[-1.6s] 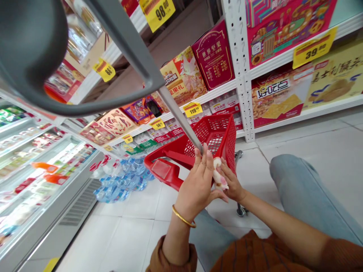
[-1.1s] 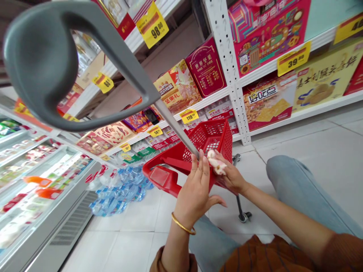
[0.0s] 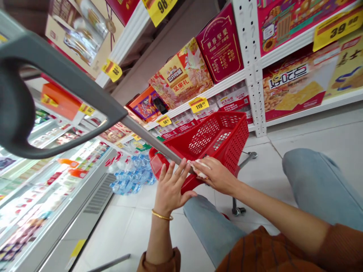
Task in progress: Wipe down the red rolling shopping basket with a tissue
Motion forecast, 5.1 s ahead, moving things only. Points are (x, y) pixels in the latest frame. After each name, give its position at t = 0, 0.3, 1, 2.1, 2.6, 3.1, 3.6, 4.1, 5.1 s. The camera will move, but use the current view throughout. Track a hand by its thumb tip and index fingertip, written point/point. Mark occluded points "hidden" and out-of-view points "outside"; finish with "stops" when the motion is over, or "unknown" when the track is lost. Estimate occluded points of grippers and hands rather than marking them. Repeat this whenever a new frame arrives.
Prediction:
red rolling shopping basket: (203, 148) (203, 150) (200, 148) (199, 152) (197, 155) (193, 158) (191, 156) (193, 154) (198, 157)
crumpled white tissue: (199, 169) (194, 170) (199, 171) (204, 161) (207, 162) (197, 165) (189, 168) (193, 168) (198, 164)
left hand: (197, 193)/(189, 164) (197, 188)/(187, 165) (200, 176)/(194, 160) (194, 178)/(192, 165) (195, 180)/(192, 168) (195, 183)/(191, 169) (191, 181)/(188, 168) (186, 179)/(188, 168) (198, 182)/(192, 168)
right hand: (198, 176)/(191, 163) (195, 178)/(188, 166) (195, 174)/(195, 172) (206, 167)/(202, 165) (203, 157)/(204, 161) (188, 163)/(189, 159) (186, 170)/(183, 173) (193, 174)/(187, 170) (202, 171)/(191, 165)

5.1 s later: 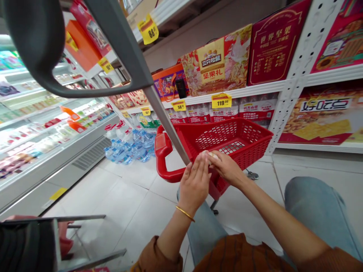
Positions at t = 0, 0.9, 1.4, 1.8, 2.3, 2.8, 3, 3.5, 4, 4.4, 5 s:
red rolling shopping basket: (216, 150) (215, 151) (225, 153) (234, 152) stops
crumpled white tissue: (209, 157) (216, 159) (225, 164) (214, 164) (216, 164) (222, 163) (220, 163) (229, 162) (227, 162) (226, 162) (233, 163)
left hand: (207, 173)/(207, 157) (213, 173)/(206, 158) (215, 174)/(208, 159) (223, 189)/(207, 157) (224, 186)/(210, 158) (225, 179)/(212, 159) (229, 179)/(215, 157) (227, 177)/(216, 159) (230, 176)/(218, 159) stops
right hand: (210, 165)/(202, 155) (222, 163)/(214, 156) (235, 164)/(221, 161) (214, 171)/(206, 157) (218, 169)/(210, 162) (226, 170)/(217, 162) (220, 172)/(214, 162) (234, 169)/(225, 164) (229, 170)/(224, 163) (229, 168)/(222, 164) (236, 168)/(230, 165)

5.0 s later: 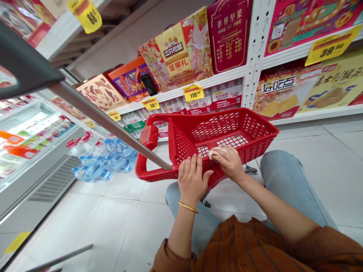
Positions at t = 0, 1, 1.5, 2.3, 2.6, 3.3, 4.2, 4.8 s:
crumpled white tissue: (213, 154) (210, 156) (219, 152) (213, 152) (219, 151) (217, 150) (210, 153) (223, 149)
left hand: (211, 170)/(200, 155) (212, 170)/(199, 155) (212, 170)/(199, 155) (208, 170)/(196, 154) (208, 169)/(195, 154) (217, 166)/(207, 151) (220, 166)/(207, 151) (214, 167)/(204, 153)
right hand: (216, 158)/(210, 157) (213, 160)/(208, 158) (221, 157)/(214, 153) (214, 157)/(208, 154) (218, 155)/(212, 152) (217, 154)/(211, 151) (213, 157)/(209, 149) (223, 152)/(217, 148)

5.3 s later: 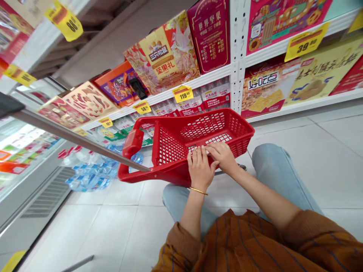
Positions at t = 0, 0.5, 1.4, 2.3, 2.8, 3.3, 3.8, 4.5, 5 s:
red rolling shopping basket: (189, 147) (188, 148) (185, 149) (181, 149) (180, 148) (179, 148) (179, 149) (175, 149) (174, 148)
crumpled white tissue: (208, 150) (215, 147) (209, 151) (214, 146) (219, 144) (210, 147) (218, 144) (217, 143) (224, 141)
left hand: (217, 161)/(204, 147) (214, 162)/(203, 148) (211, 163)/(202, 149) (218, 158)/(208, 146) (215, 158)/(208, 146) (216, 158)/(208, 147) (215, 159)/(208, 146) (226, 155)/(213, 142) (220, 155)/(212, 143)
right hand: (209, 154)/(205, 148) (218, 151)/(210, 147) (212, 153)/(206, 149) (215, 150)/(209, 146) (222, 146)/(216, 142) (211, 150)/(206, 146) (219, 146)/(213, 143) (218, 148)/(213, 142) (227, 144)/(221, 139)

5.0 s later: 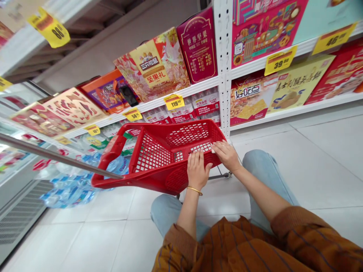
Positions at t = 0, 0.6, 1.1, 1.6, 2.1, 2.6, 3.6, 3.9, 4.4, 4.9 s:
red rolling shopping basket: (164, 156) (165, 156) (168, 154) (177, 149) (179, 159) (187, 163) (194, 164) (198, 162) (204, 153) (203, 152)
crumpled white tissue: (214, 149) (207, 153) (219, 143) (221, 135) (218, 131) (221, 139) (206, 152) (204, 142) (207, 140) (209, 137)
left hand: (211, 163)/(202, 151) (213, 163)/(203, 151) (213, 160)/(203, 147) (223, 152)/(208, 141) (223, 149)/(208, 139) (221, 149)/(214, 136) (210, 154)/(205, 140) (214, 155)/(205, 141) (216, 156)/(206, 139) (212, 156)/(207, 140)
right hand: (217, 151)/(211, 147) (208, 156)/(202, 151) (221, 146)/(215, 141) (222, 137)/(216, 135) (219, 133)/(213, 132) (221, 143)/(219, 137) (209, 157)/(203, 151) (206, 141)/(201, 140) (202, 144)/(206, 137) (209, 142)/(208, 135)

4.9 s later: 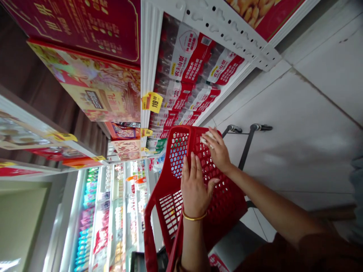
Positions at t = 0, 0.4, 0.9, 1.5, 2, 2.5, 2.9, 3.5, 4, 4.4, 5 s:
red rolling shopping basket: (192, 190) (192, 189) (192, 187) (190, 184) (189, 183) (189, 185) (188, 183) (189, 183) (189, 186) stops
crumpled white tissue: (206, 139) (202, 152) (203, 143) (208, 150) (204, 136) (209, 139) (204, 142) (211, 161) (206, 155) (210, 168) (201, 157)
left hand: (216, 178)/(198, 156) (216, 179)/(198, 156) (215, 173)/(200, 154) (214, 170)/(203, 156) (214, 171)/(201, 159) (212, 169)/(201, 159) (212, 168)/(202, 157) (214, 169)/(201, 157) (213, 179)/(204, 164) (213, 181)/(204, 167) (207, 185)/(196, 171)
right hand: (209, 146)/(202, 137) (204, 163)/(197, 154) (207, 148)/(200, 140) (211, 157)/(205, 149) (208, 141)/(201, 133) (211, 145)/(205, 136) (206, 148)/(200, 140) (213, 167)/(206, 161) (208, 161)/(203, 153) (213, 174)/(206, 169) (201, 163)/(197, 155)

